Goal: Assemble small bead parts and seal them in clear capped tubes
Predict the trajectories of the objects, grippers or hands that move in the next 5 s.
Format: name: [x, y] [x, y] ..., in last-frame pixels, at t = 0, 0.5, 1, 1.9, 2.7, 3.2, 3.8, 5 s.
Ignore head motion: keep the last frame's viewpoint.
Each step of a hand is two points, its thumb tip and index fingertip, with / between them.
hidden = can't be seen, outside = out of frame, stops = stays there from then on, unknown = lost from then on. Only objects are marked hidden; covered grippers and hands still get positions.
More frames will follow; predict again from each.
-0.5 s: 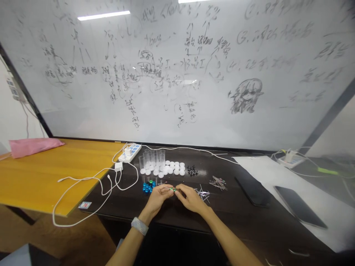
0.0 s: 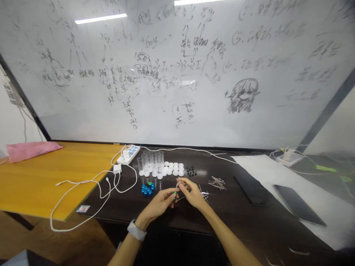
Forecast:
green bead with metal stem: [176, 194] [178, 191] [179, 187] [175, 189] [172, 192] [172, 193] [166, 194] [163, 194]
clear plastic tube: hidden hidden [169, 185] [169, 191] [171, 191] [172, 191] [171, 191] [168, 187]
left hand: [178, 195]/[181, 190] [162, 169]/[160, 161] [166, 175]/[165, 174] [175, 192]/[177, 184] [173, 194]/[175, 186] [173, 195]/[175, 185] [173, 194]/[174, 185] [170, 192]/[168, 182]
right hand: [179, 185]/[177, 182] [181, 182]/[180, 187] [187, 177]/[184, 179] [183, 183]/[180, 184] [179, 186]/[178, 186] [181, 186]/[178, 187] [179, 185]/[180, 185] [186, 196]/[186, 198]

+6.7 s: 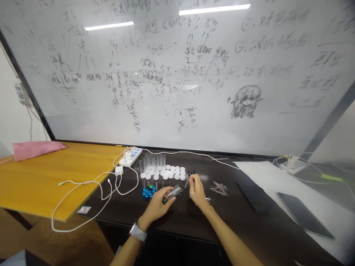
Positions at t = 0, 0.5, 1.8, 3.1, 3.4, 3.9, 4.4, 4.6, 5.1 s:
green bead with metal stem: [165, 200] [165, 200] [165, 199] hidden [165, 200] [204, 174] [200, 168] stops
clear plastic tube: [172, 194] [173, 193] [172, 191] [172, 191] [172, 193] [205, 169] [201, 163] stops
white tube cap: hidden hidden [179, 185] [176, 186] [178, 185] [206, 161] [203, 155] stops
small silver hex key: [187, 183] [179, 188] hidden hidden hidden hidden hidden hidden hidden
left hand: [174, 198]/[174, 188] [174, 196]/[176, 188] [173, 195]/[174, 185] [173, 194]/[175, 188] [174, 197]/[174, 187] [156, 193]/[160, 188] [157, 195]/[155, 184] [155, 197]/[154, 185] [156, 192]/[155, 187]
right hand: [192, 178]/[190, 181] [183, 186]/[180, 188] [181, 186]/[179, 181] [178, 187]/[176, 186] [177, 190]/[176, 181] [204, 164]/[208, 159] [201, 157]/[203, 153] [201, 158]/[204, 154] [204, 165]/[206, 161]

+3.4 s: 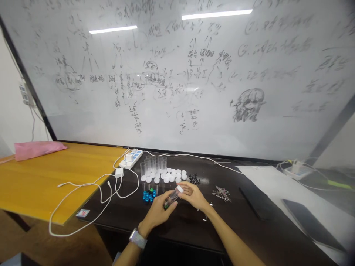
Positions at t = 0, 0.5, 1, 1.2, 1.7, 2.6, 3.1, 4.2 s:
green bead with metal stem: [166, 205] [206, 179] [202, 172] stops
clear plastic tube: [172, 198] [207, 174] [203, 167] stops
white tube cap: [180, 189] [208, 165] [204, 159] stops
thin metal pin: hidden hidden hidden hidden hidden hidden [219, 192] [175, 193]
left hand: [175, 202]/[175, 191] [156, 197]/[161, 192] [158, 199]/[156, 187] [156, 201]/[154, 189] [157, 197]/[156, 191] [173, 193]/[171, 192] [176, 202]/[173, 199] [176, 201]/[175, 197]
right hand: [178, 195]/[177, 185] [206, 168]/[210, 163] [202, 161]/[205, 157] [203, 162]/[206, 157] [206, 169]/[208, 164] [220, 185]/[221, 187] [220, 194]/[223, 195] [176, 192]/[175, 191]

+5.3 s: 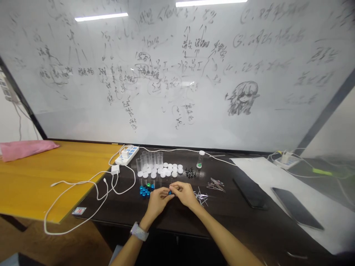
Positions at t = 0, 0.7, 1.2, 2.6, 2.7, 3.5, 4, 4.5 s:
left hand: [174, 195]/[172, 192] [171, 191]/[170, 187] [171, 191]/[169, 186] [172, 193]/[170, 188] stops
right hand: [170, 187]/[169, 188] [182, 182]/[181, 183] [180, 193]/[179, 194] [170, 186]/[169, 188] [170, 186]/[169, 189] [172, 188]/[171, 191] stops

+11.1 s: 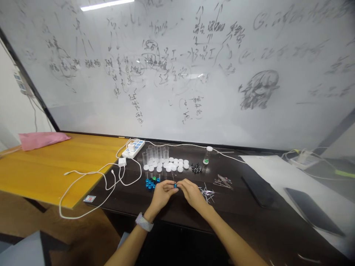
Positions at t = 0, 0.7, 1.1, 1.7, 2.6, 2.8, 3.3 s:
right hand: [180, 184]/[176, 185] [195, 186]/[193, 188] [179, 180]/[178, 179] [178, 182]/[177, 181] [179, 185]/[180, 187] stops

